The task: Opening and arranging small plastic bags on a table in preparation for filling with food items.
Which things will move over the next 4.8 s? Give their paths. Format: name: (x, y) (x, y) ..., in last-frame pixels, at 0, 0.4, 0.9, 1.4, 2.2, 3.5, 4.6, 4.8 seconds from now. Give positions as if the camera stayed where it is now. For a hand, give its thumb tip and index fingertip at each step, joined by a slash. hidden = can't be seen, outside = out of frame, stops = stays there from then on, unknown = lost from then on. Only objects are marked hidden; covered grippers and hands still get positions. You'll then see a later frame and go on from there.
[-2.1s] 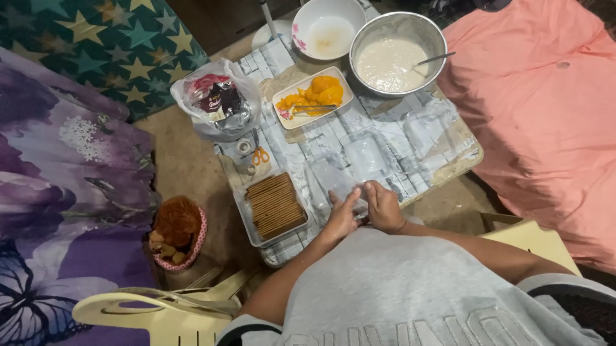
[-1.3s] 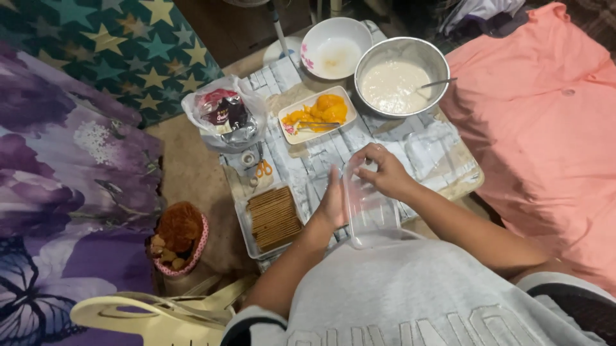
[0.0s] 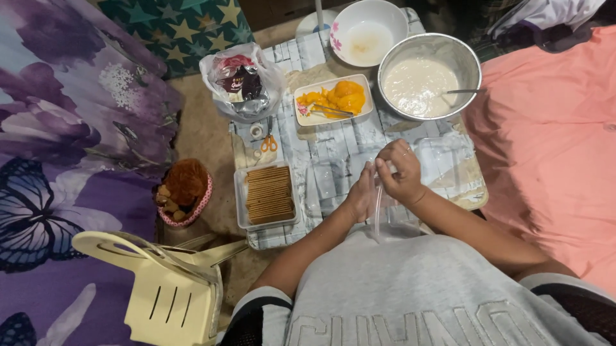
clear plastic container: (387, 204) (399, 201) (392, 195) (373, 184) (339, 184) (332, 148) stops
clear plastic container: hidden hidden hidden hidden hidden (383, 183) (387, 186) (361, 193)
left hand: (369, 160)/(388, 161) (374, 158)/(398, 160) (381, 165)/(390, 158) (357, 166)/(361, 167) (314, 160)/(341, 162) (314, 146)/(312, 142) (342, 214)/(337, 217) (345, 200)/(336, 201)
right hand: (376, 158)/(377, 163) (386, 152)/(384, 159) (401, 145)/(405, 153) (391, 137)/(406, 144) (399, 152)/(401, 164) (376, 166)/(372, 161) (396, 155)/(400, 165) (352, 152)/(357, 156)

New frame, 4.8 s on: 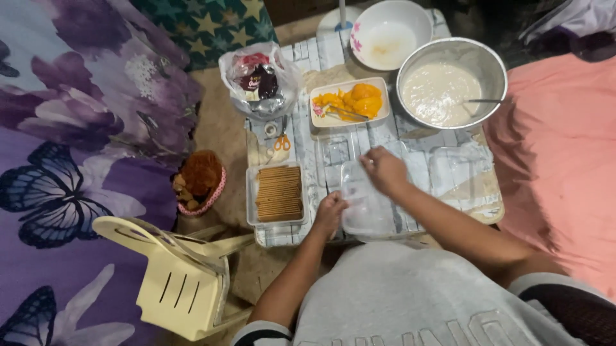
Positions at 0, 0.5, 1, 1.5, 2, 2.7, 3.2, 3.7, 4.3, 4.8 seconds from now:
clear plastic container: (366, 197) (376, 204) (387, 211) (388, 210) (389, 213) (391, 208) stops
left hand: (350, 203)/(341, 203) (359, 173)/(383, 175) (375, 177)/(393, 175) (380, 178)/(397, 174) (384, 181)/(402, 178) (378, 172)/(402, 173) (374, 169)/(391, 165) (373, 169)/(392, 166) stops
right hand: (360, 156)/(366, 160) (359, 156)/(362, 160) (388, 169)/(389, 169) (374, 164)/(385, 169) (387, 178)/(391, 176) (387, 166)/(387, 167) (393, 148)/(398, 162) (399, 153)/(407, 173) (404, 152)/(407, 171) (404, 149)/(411, 172)

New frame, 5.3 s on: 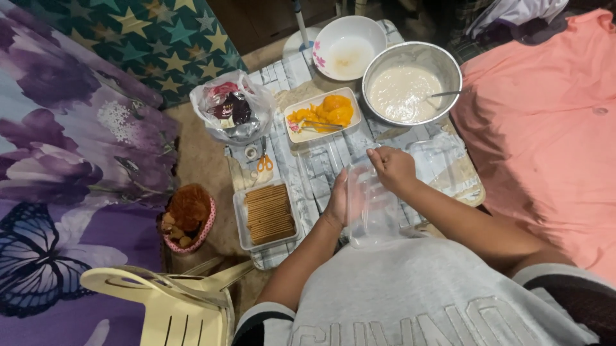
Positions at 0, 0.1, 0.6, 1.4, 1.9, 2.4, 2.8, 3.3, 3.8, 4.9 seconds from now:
clear plastic container: (372, 205) (377, 205) (374, 209) (368, 204) (365, 203) (363, 197) (367, 194) (367, 192) (355, 207) (359, 187)
left hand: (344, 168)/(366, 167) (346, 168)/(364, 166) (350, 171)/(371, 173) (328, 169)/(359, 164) (323, 173)/(352, 168) (328, 169)/(348, 168) (329, 168)/(348, 168) (334, 178)/(352, 175) (347, 210)/(349, 215) (362, 197)/(336, 178)
right hand: (369, 149)/(375, 164) (373, 151)/(376, 163) (378, 153)/(390, 170) (371, 145)/(378, 163) (370, 142)/(376, 162) (380, 142)/(386, 162) (381, 139)/(389, 161) (377, 142)/(386, 157) (365, 166)/(375, 183) (370, 136)/(377, 152)

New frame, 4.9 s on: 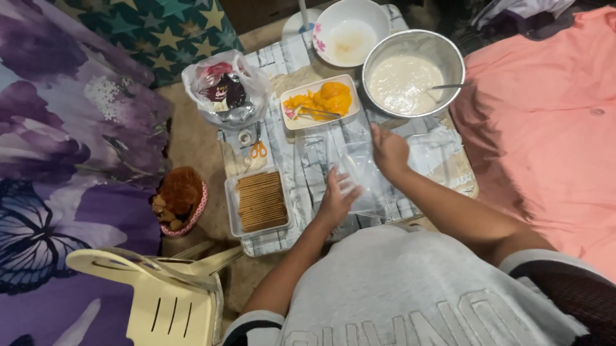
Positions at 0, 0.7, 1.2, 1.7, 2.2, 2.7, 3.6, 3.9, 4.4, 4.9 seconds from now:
clear plastic container: (358, 178) (342, 183) hidden hidden hidden hidden hidden hidden hidden hidden
clear plastic lid: hidden hidden (325, 187) (341, 172) (318, 83) (297, 54) (275, 62) stops
clear plastic container: hidden (371, 160) (368, 168) (374, 159) (370, 167) (371, 168) (356, 187) (362, 191) (372, 198) (373, 198)
left hand: (360, 188)/(335, 168) (334, 194)/(320, 180) (306, 190)/(297, 187) (336, 184)/(320, 176) (312, 113)/(291, 105) (289, 81)/(280, 82) (339, 160)/(362, 166) (342, 157)/(362, 159) (358, 170)/(369, 163) (359, 163)/(375, 161)
right hand: (372, 125)/(377, 143) (365, 179)/(364, 160) (370, 172)/(381, 151) (363, 184)/(360, 161) (375, 163)/(378, 155) (372, 177)/(380, 156) (352, 172)/(358, 154) (350, 155)/(351, 153) (351, 162)/(365, 165) (353, 172)/(368, 173)

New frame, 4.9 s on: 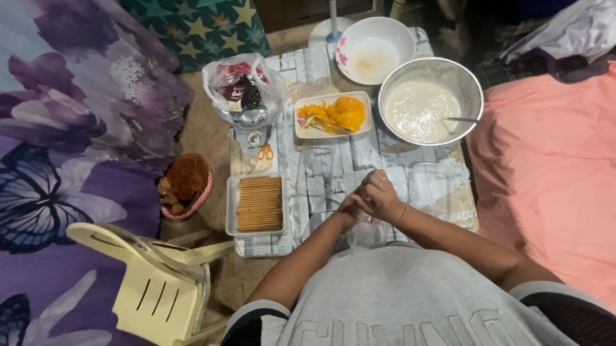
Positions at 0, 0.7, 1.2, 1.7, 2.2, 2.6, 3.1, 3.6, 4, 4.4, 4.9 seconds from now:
clear plastic container: (367, 223) (368, 219) (375, 216) (370, 215) (374, 210) (371, 209) (367, 207) (366, 207) (365, 207) (369, 205) (370, 210)
left hand: (358, 186)/(375, 185) (366, 181)/(385, 186) (383, 184)/(388, 181) (371, 180)/(379, 188) (371, 176)/(381, 186) (368, 177)/(380, 181) (361, 174)/(376, 175) (358, 173)/(374, 178) (357, 169)/(375, 174) (361, 165)/(381, 169) (367, 172)/(380, 175)
right hand: (350, 194)/(365, 197) (364, 191)/(384, 200) (376, 169)/(383, 180) (380, 172)/(383, 184) (384, 162)/(383, 172) (382, 171)/(382, 178) (377, 169)/(382, 175) (383, 163)/(388, 180) (378, 161)/(385, 174) (367, 153)/(378, 168) (370, 166)/(382, 181)

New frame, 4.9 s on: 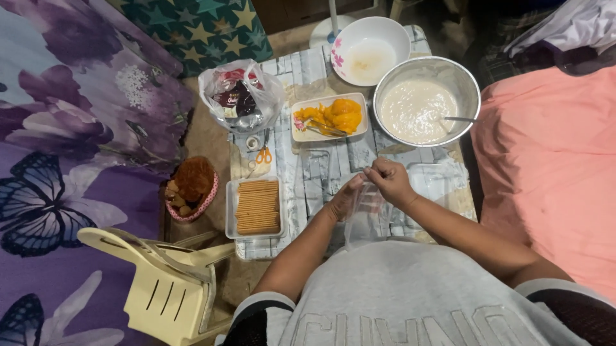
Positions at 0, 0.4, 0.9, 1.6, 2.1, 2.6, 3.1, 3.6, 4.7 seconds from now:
clear plastic container: (367, 211) (369, 206) (359, 209) (364, 211) (364, 208) (367, 210) (371, 212) (364, 209) (360, 178)
left hand: (364, 173)/(378, 175) (360, 167)/(381, 168) (342, 171)/(371, 174) (349, 170)/(379, 178) (353, 166)/(380, 175) (354, 169)/(383, 179) (358, 170)/(388, 181) (347, 169)/(375, 176) (334, 146)/(338, 152)
right hand: (365, 167)/(378, 182) (366, 158)/(369, 168) (380, 182)/(385, 185) (384, 184)/(382, 176) (384, 181)/(378, 173) (390, 183)/(389, 177) (384, 185)/(396, 185) (372, 176)/(389, 181) (360, 212)/(368, 159)

